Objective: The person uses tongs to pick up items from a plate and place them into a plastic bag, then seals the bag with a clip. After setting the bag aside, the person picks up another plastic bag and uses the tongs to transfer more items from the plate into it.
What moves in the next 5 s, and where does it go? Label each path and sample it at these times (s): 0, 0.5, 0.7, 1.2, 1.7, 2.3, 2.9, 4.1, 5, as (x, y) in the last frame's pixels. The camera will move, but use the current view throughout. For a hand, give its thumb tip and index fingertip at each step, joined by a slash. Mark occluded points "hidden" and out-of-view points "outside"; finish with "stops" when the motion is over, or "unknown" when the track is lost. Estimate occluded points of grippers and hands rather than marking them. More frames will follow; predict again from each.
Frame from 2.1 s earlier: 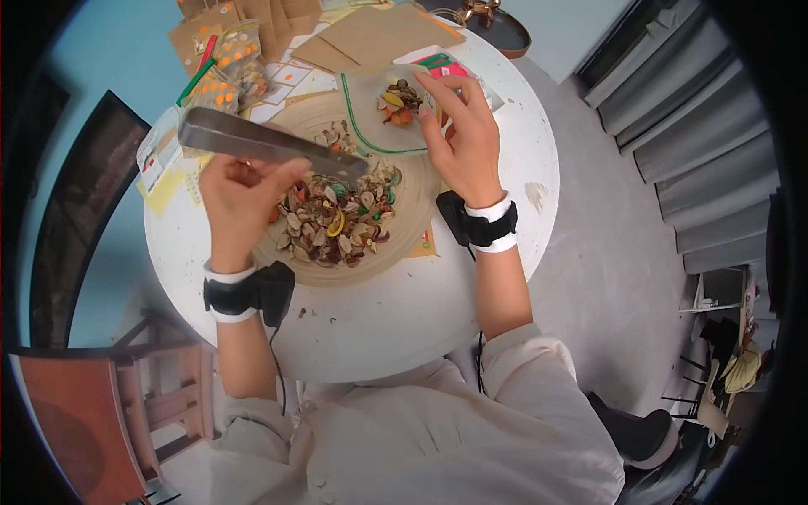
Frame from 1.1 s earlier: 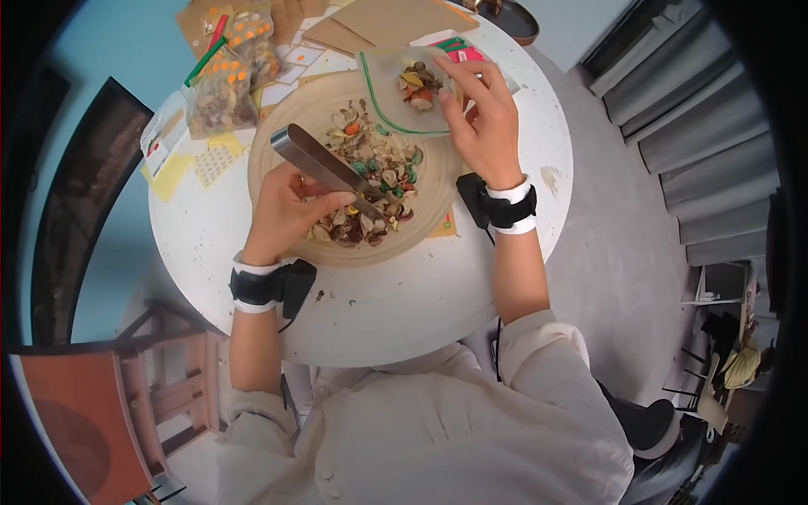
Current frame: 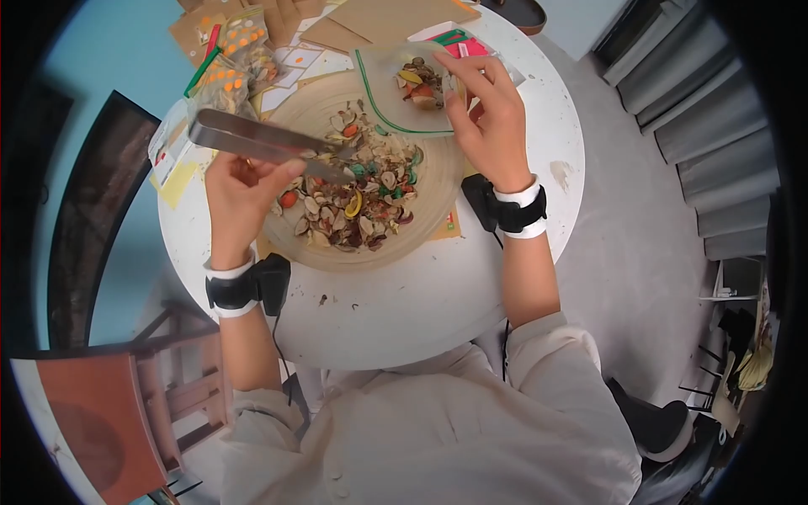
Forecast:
metal tongs: (268, 143) (298, 174) (286, 156) (342, 63) (294, 212) (304, 167) (333, 69) (278, 173) (267, 133)
yellow dried potpourri piece: (353, 205) (356, 197) (358, 178) (440, 100) (439, 108) (441, 106) (444, 102) (435, 103) hidden
left hand: (292, 166)/(278, 140) (321, 200)/(308, 172) (313, 179)/(296, 158) (383, 89)/(360, 66) (318, 242)/(313, 202) (325, 194)/(316, 169) (370, 100)/(349, 72) (305, 198)/(293, 170) (304, 150)/(278, 112)

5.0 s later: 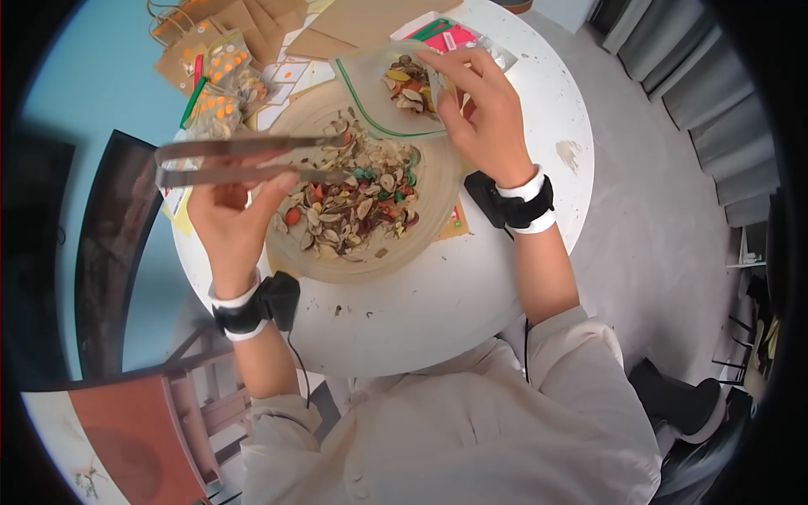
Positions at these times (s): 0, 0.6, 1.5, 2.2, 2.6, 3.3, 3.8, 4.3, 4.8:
metal tongs: (250, 162) (272, 223) (297, 63) (275, 198) (287, 192) (279, 69) (303, 186) (325, 174) (311, 165)
left hand: (287, 173)/(257, 140) (299, 244)/(285, 216) (346, 83)/(314, 53) (307, 215)/(288, 192) (314, 208)/(297, 188) (328, 80)/(295, 60) (335, 211)/(316, 170) (360, 200)/(349, 159) (337, 183)/(325, 156)

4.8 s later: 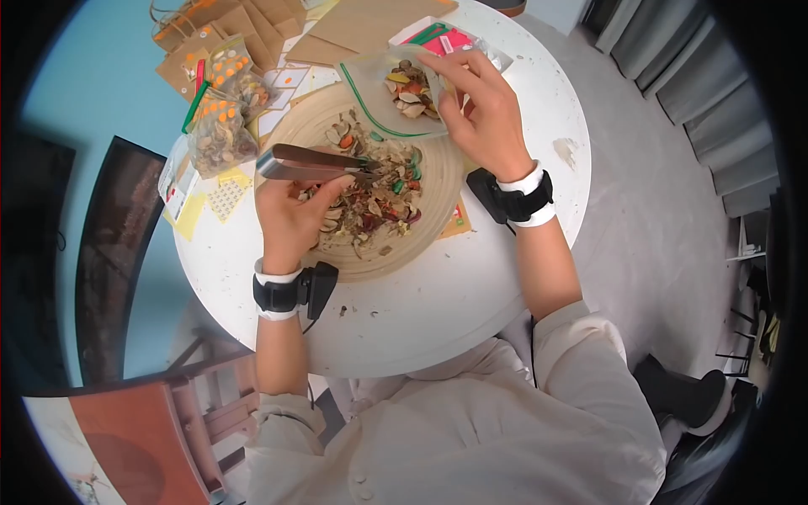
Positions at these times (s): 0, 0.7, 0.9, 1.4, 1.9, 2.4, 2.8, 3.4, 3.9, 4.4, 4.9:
metal tongs: (316, 164) (287, 113) (304, 155) (341, 159) (277, 183) (311, 171) (261, 149) (256, 181) (285, 189) (261, 173) (309, 102)
teal dried potpourri piece: hidden hidden hidden hidden hidden (376, 165) (358, 124) (428, 107) (418, 111) (423, 109) (428, 105)
left hand: (341, 181)/(329, 155) (327, 124)/(294, 91) (334, 173)/(310, 146) (368, 171)/(348, 149) (313, 198)/(294, 167) (332, 185)/(319, 159) (295, 153)/(271, 124) (286, 196)/(260, 156) (316, 208)/(307, 183) (291, 181)/(270, 155) (354, 113)/(327, 74)

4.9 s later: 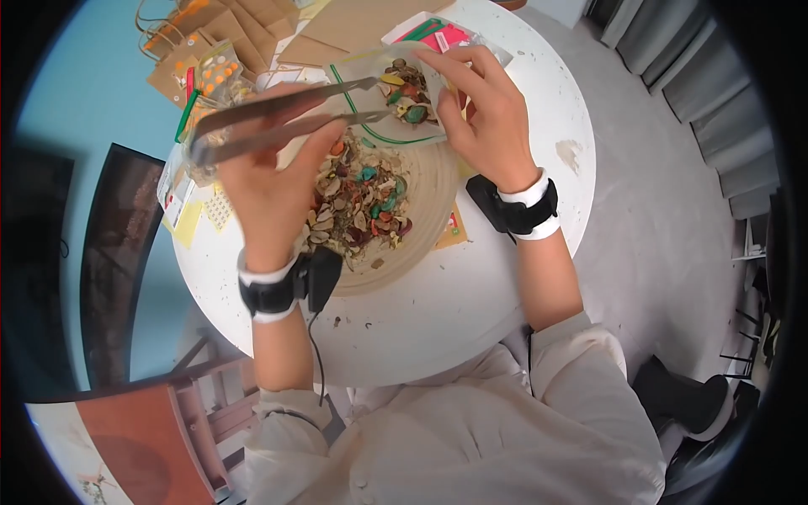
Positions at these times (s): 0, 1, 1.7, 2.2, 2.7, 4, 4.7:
metal tongs: (285, 119) (308, 178) (241, 110) (219, 191) (230, 222) (227, 192) (248, 195)
clear plastic bag with green zip: (391, 96) (379, 104) (387, 99) (381, 102) (376, 104) stops
teal dried potpourri piece: (415, 114) (407, 121) (415, 116) (406, 119) (399, 122) stops
left hand: (334, 128)/(302, 88) (336, 202)/(321, 171) (286, 115)/(251, 91) (245, 195)/(220, 174) (252, 233)/(235, 217) (250, 203)/(237, 185) (255, 196)/(249, 185)
right hand: (452, 92)/(426, 58) (437, 99)/(407, 68) (445, 100)/(413, 62) (442, 96)/(413, 66) (438, 98)/(407, 65) (437, 100)/(407, 69) (432, 102)/(402, 73)

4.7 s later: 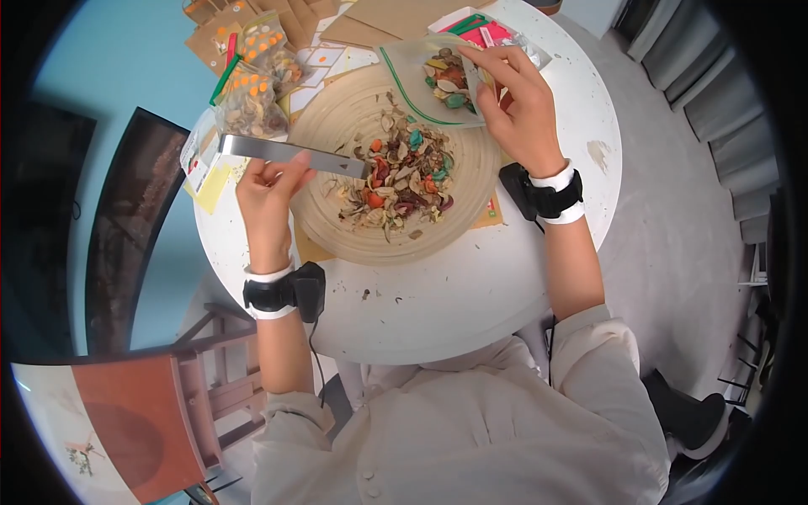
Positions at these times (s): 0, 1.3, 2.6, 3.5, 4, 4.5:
metal tongs: (293, 155) (293, 96) (298, 174) (282, 135) (342, 168) (304, 153)
left hand: (301, 156)/(294, 146) (327, 103)/(299, 83) (323, 184)/(303, 164) (307, 144)/(287, 122) (369, 187)/(359, 162) (333, 164)/(313, 154)

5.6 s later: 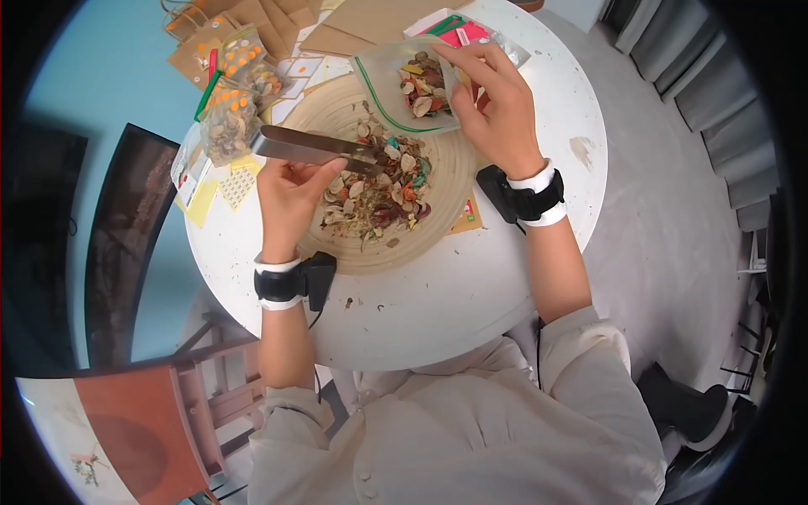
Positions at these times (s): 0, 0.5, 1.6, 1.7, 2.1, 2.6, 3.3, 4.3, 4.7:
metal tongs: (316, 150) (261, 150) (275, 205) (276, 193) (264, 169) (313, 51) (339, 144) (332, 61) (270, 170)
left hand: (337, 164)/(324, 150) (289, 158)/(265, 142) (300, 218)/(286, 196) (301, 206)/(288, 185) (289, 183)/(273, 173) (353, 72)/(324, 49) (364, 168)/(354, 139) (369, 84)/(347, 62) (297, 186)/(284, 163)

